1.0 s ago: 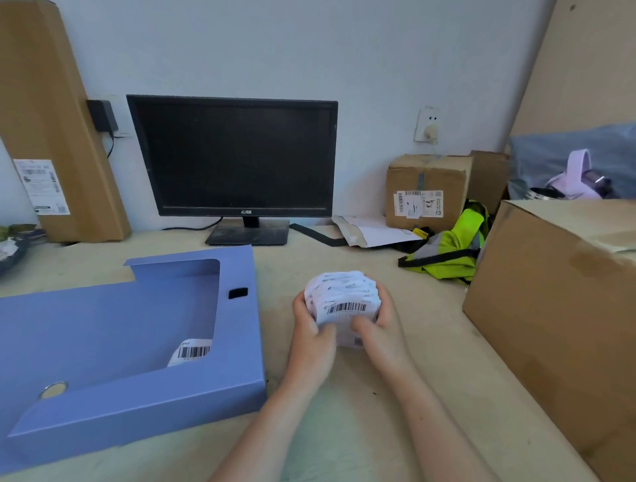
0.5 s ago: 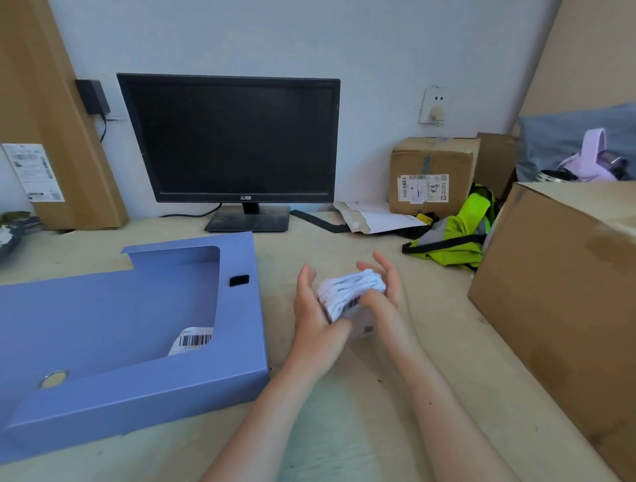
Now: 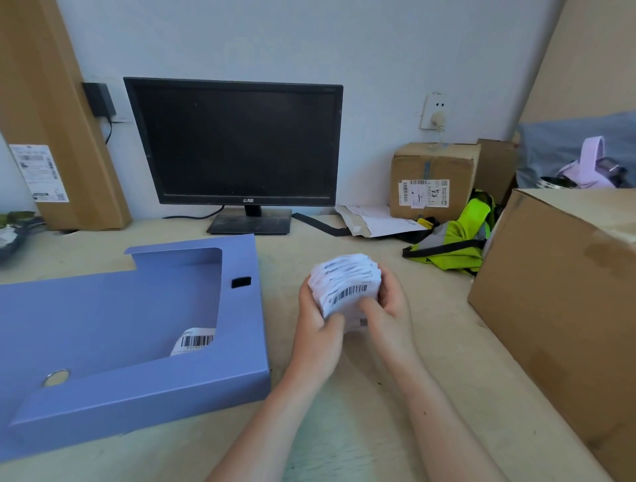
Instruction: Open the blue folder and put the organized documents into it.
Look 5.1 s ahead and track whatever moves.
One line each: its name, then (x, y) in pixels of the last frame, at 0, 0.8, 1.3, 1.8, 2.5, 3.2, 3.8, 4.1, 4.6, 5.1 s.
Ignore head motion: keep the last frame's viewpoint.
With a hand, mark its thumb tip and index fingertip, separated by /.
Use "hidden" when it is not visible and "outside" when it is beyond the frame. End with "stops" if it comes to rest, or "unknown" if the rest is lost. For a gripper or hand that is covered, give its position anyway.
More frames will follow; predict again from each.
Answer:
stack of white barcode labels: (346, 290) (347, 297) (348, 294) (347, 303) (325, 277) (188, 299) (217, 296) stops
blue box folder: (116, 333) (116, 333) (116, 333) (116, 333) (116, 333) (116, 333) (116, 333) (116, 333) (116, 333) (140, 354)
left hand: (332, 321)/(327, 274) (345, 322)/(310, 269) (342, 312)/(324, 267) (337, 310)/(331, 285) (298, 278)/(305, 265) (156, 311)/(165, 293) (200, 303)/(216, 287) (182, 268)/(185, 247) (30, 274)/(40, 268) outside
right hand: (363, 306)/(358, 267) (361, 312)/(357, 274) (365, 307)/(356, 277) (365, 308)/(361, 283) (340, 278)/(330, 265) (222, 277)/(225, 254) (237, 268)/(233, 252) (214, 253)/(210, 242) (90, 268)/(91, 260) outside

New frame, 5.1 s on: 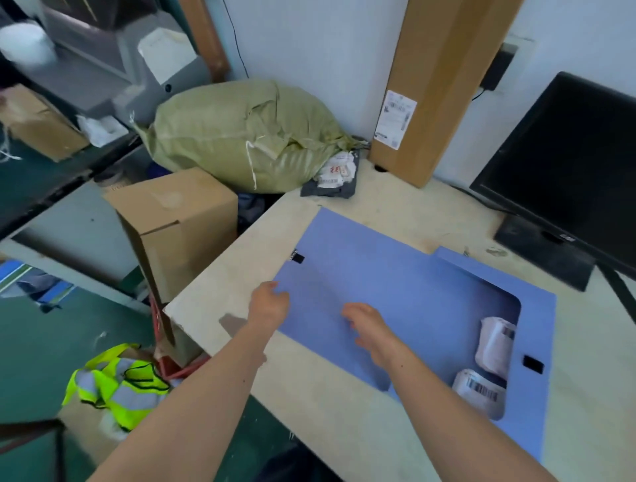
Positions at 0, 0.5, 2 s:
blue box folder: (407, 323) (416, 316) (499, 368)
left hand: (284, 295)/(279, 287) (287, 251)/(303, 272) (585, 373)/(598, 377)
right hand: (345, 313)/(343, 314) (343, 282)/(343, 283) (627, 412)/outside

